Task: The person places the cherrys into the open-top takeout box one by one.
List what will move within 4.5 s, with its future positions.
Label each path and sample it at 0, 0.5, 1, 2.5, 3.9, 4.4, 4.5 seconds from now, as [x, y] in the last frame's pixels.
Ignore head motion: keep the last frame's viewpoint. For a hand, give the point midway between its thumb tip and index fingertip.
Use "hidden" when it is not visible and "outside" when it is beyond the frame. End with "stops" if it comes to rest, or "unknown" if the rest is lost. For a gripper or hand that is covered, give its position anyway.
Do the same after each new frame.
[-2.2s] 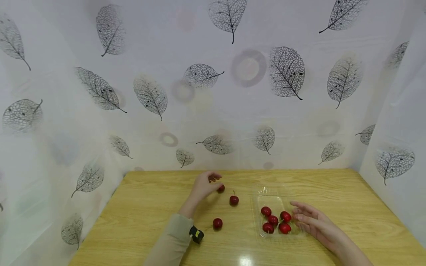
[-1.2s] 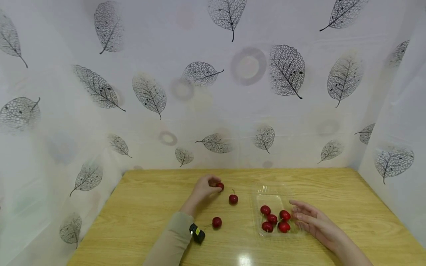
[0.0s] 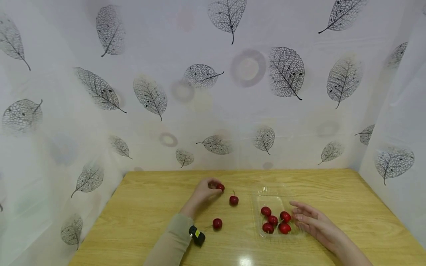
dark red cherry: [220, 188] [219, 187] [219, 185] [241, 187] [273, 200] [276, 209] [277, 209]
left hand: [221, 189] [220, 188] [219, 186] [241, 186] [274, 201] [278, 209] [278, 210]

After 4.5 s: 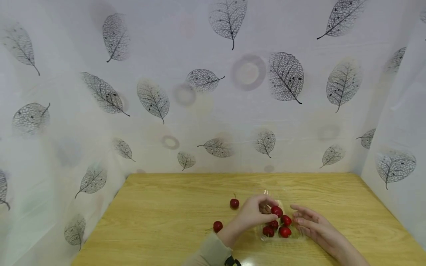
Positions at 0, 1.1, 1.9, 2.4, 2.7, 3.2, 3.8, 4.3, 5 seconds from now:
left hand: [278, 213] [277, 216] [270, 206] [258, 203] [249, 201] [234, 203] [217, 214] [217, 226] [219, 229]

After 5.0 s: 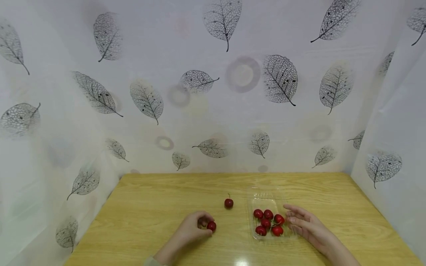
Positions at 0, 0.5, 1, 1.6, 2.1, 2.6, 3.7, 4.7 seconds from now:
dark red cherry: [212, 226] [219, 215] [231, 203] [246, 194] [260, 198] [268, 207] [270, 212] [274, 210]
left hand: [213, 229] [221, 218] [232, 205] [248, 196] [261, 199] [270, 208] [269, 211] [245, 197]

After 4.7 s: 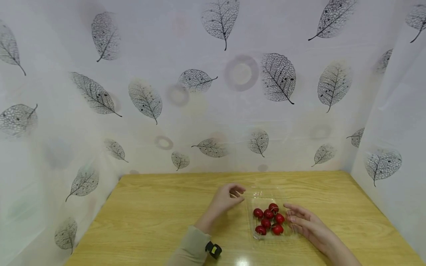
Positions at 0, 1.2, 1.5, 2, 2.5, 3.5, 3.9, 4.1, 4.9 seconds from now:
dark red cherry: [229, 203] [229, 203] [229, 203] [228, 201] [228, 199] [240, 194] [248, 194] [253, 195] hidden
left hand: [244, 196] [230, 196] [232, 199] [233, 202] [233, 200] [245, 195] [254, 195] [258, 196] unknown

